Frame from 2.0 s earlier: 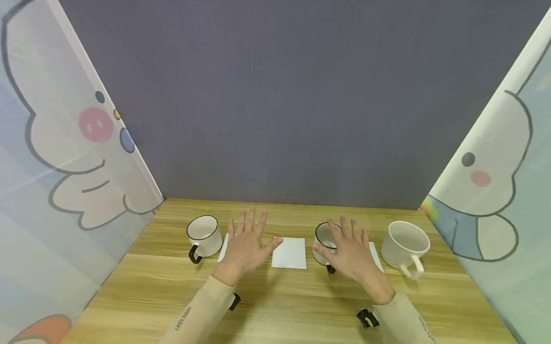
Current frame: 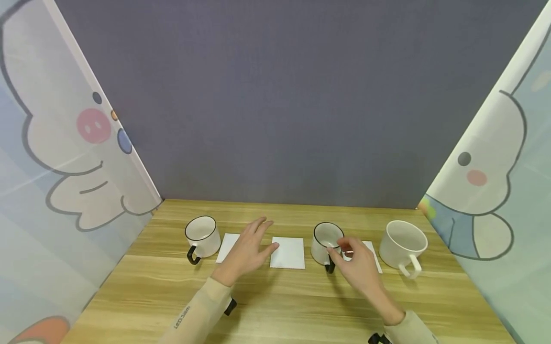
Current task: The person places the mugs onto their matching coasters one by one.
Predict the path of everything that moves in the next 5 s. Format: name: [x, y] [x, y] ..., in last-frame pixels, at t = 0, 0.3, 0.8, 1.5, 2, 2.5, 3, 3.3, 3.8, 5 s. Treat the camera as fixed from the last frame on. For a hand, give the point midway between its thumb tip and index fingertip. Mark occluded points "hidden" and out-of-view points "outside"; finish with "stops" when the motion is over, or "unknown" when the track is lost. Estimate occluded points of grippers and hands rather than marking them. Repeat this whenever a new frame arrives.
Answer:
left hand: [274, 236] [276, 238] [275, 242] [275, 254] [273, 262] stops
right hand: [334, 251] [334, 255] [333, 260] [330, 265] [327, 266] [326, 264] stops

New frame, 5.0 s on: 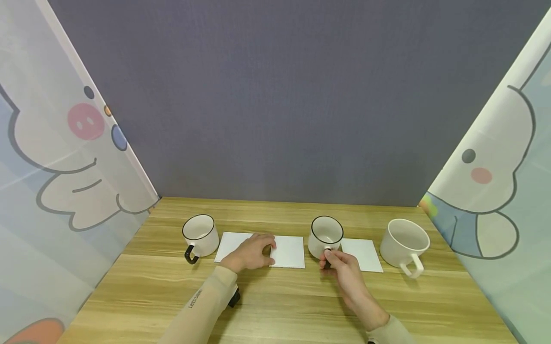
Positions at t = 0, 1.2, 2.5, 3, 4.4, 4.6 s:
small white mug with black rim and handle: [325, 237] [315, 234] [299, 233] [294, 232] [289, 235] [290, 235]
right hand: [324, 261] [311, 257] [292, 252] [288, 250] [281, 254] [281, 256]

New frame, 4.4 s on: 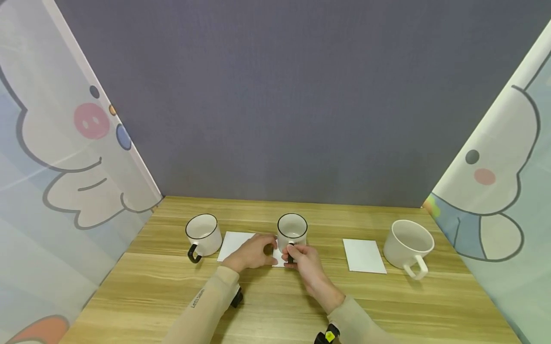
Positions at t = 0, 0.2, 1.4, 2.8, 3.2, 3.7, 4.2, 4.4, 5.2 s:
right hand: [284, 254] [284, 256] [305, 257] [356, 253] [370, 247] [389, 248] [417, 251] [423, 252] [423, 266]

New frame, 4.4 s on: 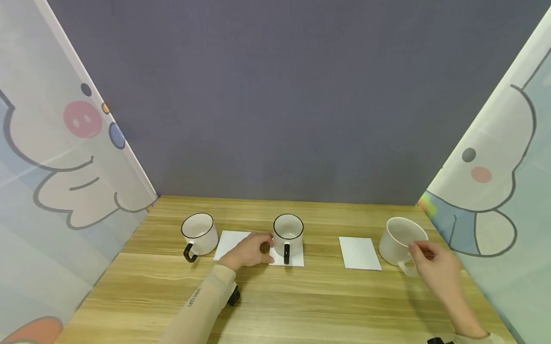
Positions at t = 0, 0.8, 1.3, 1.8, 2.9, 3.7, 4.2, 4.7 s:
left hand: [272, 260] [271, 260] [271, 261] [270, 260] [285, 257] [332, 255] [344, 245] [349, 246]
right hand: [418, 250] [418, 264] stops

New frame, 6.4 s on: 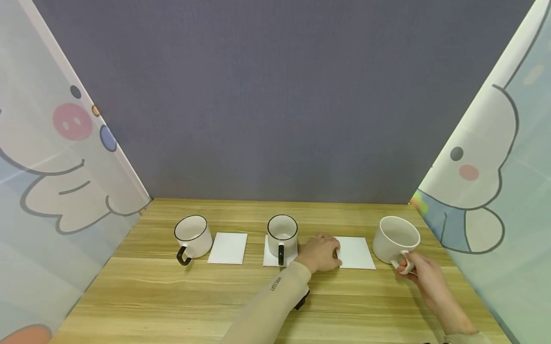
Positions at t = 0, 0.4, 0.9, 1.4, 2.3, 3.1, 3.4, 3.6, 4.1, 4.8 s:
large cream mug: [396, 242] [396, 242] [395, 241] [395, 241] [395, 237] [381, 237] [377, 239] [373, 238] [368, 237] [361, 237]
right hand: [407, 262] [406, 262] [405, 262] [405, 263] [405, 263] [390, 261] [384, 263] [380, 263] [373, 261] [365, 261]

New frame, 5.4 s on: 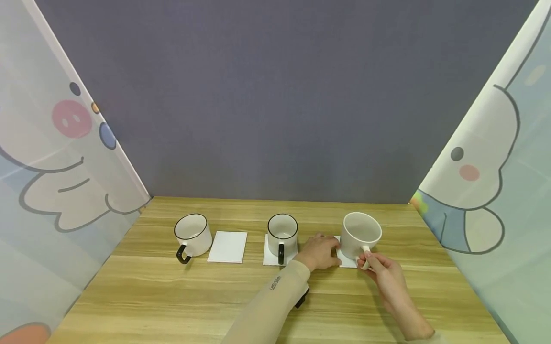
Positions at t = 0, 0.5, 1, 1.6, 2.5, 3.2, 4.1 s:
left hand: [343, 262] [339, 262] [349, 266] [333, 269] [289, 274] [255, 261] [209, 249]

